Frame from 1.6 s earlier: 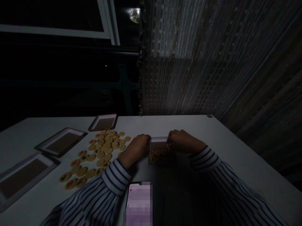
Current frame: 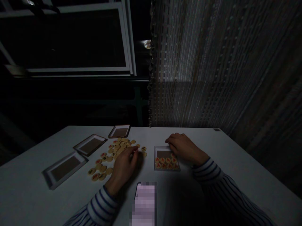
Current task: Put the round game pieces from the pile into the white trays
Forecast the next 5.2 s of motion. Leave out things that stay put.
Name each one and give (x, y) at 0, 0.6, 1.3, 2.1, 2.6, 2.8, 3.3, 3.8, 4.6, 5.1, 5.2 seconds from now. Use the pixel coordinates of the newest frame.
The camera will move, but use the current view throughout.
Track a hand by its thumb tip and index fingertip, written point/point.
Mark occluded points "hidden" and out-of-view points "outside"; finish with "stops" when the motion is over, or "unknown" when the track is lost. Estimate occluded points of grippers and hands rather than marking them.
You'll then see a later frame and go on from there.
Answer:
left hand: (138, 152)/(139, 148) (125, 154)/(127, 153) (124, 157)/(125, 154) (130, 160)/(132, 160) (119, 158)/(121, 158) (104, 155)/(106, 154) (84, 143)/(86, 143) (88, 149)/(91, 147) (96, 152)/(100, 148) stops
right hand: (171, 144)/(166, 142) (161, 139)/(157, 135) (159, 144)/(156, 142) (161, 143)/(158, 139) (161, 143)/(157, 139) (157, 146)/(154, 143) (147, 152)/(145, 150) (136, 153)/(134, 154) (118, 147)/(121, 149) (108, 146)/(112, 146) (109, 146)/(113, 145)

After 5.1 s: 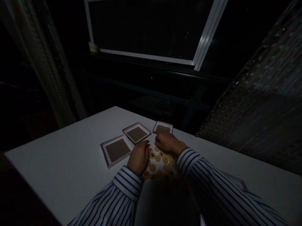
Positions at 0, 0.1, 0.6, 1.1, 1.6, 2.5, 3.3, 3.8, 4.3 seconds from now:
round wooden game piece with red character: hidden hidden hidden (156, 137) (163, 147) (186, 166) (221, 179) stops
left hand: (147, 146)/(150, 142) (147, 147)/(150, 141) (146, 146)/(149, 140) (145, 141)/(147, 138) (161, 146)/(161, 144) (188, 165)/(184, 161) (222, 176)/(220, 174) (227, 178)/(221, 173) (223, 179)/(219, 173)
right hand: (157, 143)/(158, 144) (157, 143)/(158, 143) (156, 144)/(157, 143) (158, 139)/(155, 135) (164, 150)/(160, 145) (202, 168)/(192, 158) (229, 183)/(215, 172) (230, 182)/(219, 173) (232, 185)/(221, 177)

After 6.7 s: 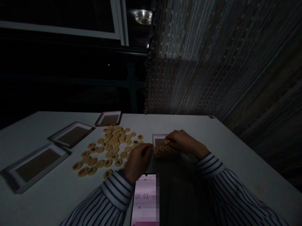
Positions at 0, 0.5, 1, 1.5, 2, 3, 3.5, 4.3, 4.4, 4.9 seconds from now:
left hand: (150, 148)/(154, 146) (151, 148)/(154, 147) (151, 148)/(154, 147) (151, 149)/(154, 146) (141, 141)/(142, 137) (90, 133)/(94, 131) (92, 138)/(97, 134) (83, 139)/(87, 135) (82, 139)/(86, 135) (87, 139)/(91, 135)
right hand: (167, 142)/(167, 143) (169, 143)/(168, 144) (169, 143)/(168, 144) (170, 144)/(169, 144) (166, 136)/(163, 136) (156, 135)/(153, 132) (125, 141)/(127, 142) (112, 143)/(118, 143) (113, 143)/(118, 143) (111, 140)/(115, 141)

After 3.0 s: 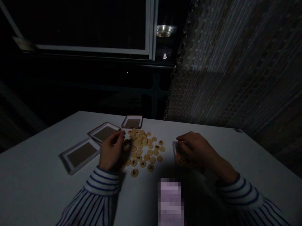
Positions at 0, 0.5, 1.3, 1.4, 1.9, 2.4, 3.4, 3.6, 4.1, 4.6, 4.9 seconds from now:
round wooden game piece with red character: hidden hidden hidden hidden hidden (133, 137) (124, 142) (120, 140) (126, 152) (127, 154) (126, 155)
left hand: (124, 134)/(125, 132) (124, 138)/(126, 135) (116, 138)/(118, 135) (116, 138)/(118, 135) (119, 139)/(121, 135) (131, 143)/(131, 136) (125, 143)/(126, 139) (120, 141)/(120, 138) (127, 151)/(127, 153) (128, 154)/(127, 155) (127, 154)/(126, 156)
right hand: (181, 143)/(176, 140) (149, 145)/(150, 146) (137, 145)/(141, 145) (138, 145)/(141, 145) (137, 142)/(139, 143) (134, 137)/(134, 138) (132, 139)/(132, 142) (138, 138)/(137, 140) (142, 138)/(141, 138) (144, 137)/(143, 138) (145, 138)/(144, 138)

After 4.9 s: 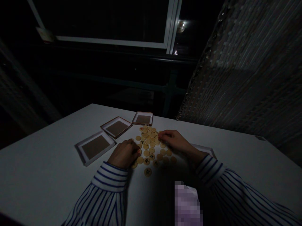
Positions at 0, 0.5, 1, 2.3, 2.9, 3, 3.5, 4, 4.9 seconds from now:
round wooden game piece with black character: hidden hidden hidden (153, 141) (153, 142) (153, 142) (158, 146) (158, 148) hidden
left hand: (141, 151)/(139, 154) (140, 152)/(141, 154) (140, 150)/(141, 148) (153, 144)/(153, 138) (151, 141)/(150, 140) (150, 141)/(150, 140) (128, 130)/(129, 130) (124, 129)/(124, 128) (157, 142)/(157, 136)
right hand: (159, 136)/(157, 137) (160, 141)/(158, 139) (158, 142)/(156, 140) (156, 138)/(153, 141) (154, 146)/(150, 138) (154, 146)/(151, 139) (159, 149)/(158, 145) (159, 149)/(158, 148) (174, 150)/(171, 149)

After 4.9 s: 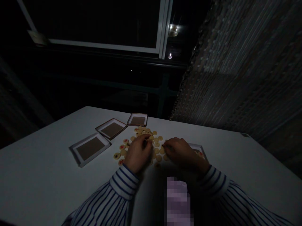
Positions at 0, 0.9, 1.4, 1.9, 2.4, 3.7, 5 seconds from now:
round wooden game piece with red character: (133, 153) (133, 153) (133, 153) (137, 144) (136, 147) (134, 159) hidden
left hand: (150, 141)/(151, 135) (123, 142)/(125, 139) (122, 142)/(124, 139) (130, 149)/(132, 141) (136, 151)/(136, 144) (134, 162)/(135, 155) (130, 137)/(134, 132)
right hand: (167, 148)/(164, 147) (136, 162)/(136, 158) (135, 162)/(134, 159) (137, 144)/(137, 146) (137, 144)/(136, 146) (143, 141)/(141, 142) (139, 146)/(141, 145)

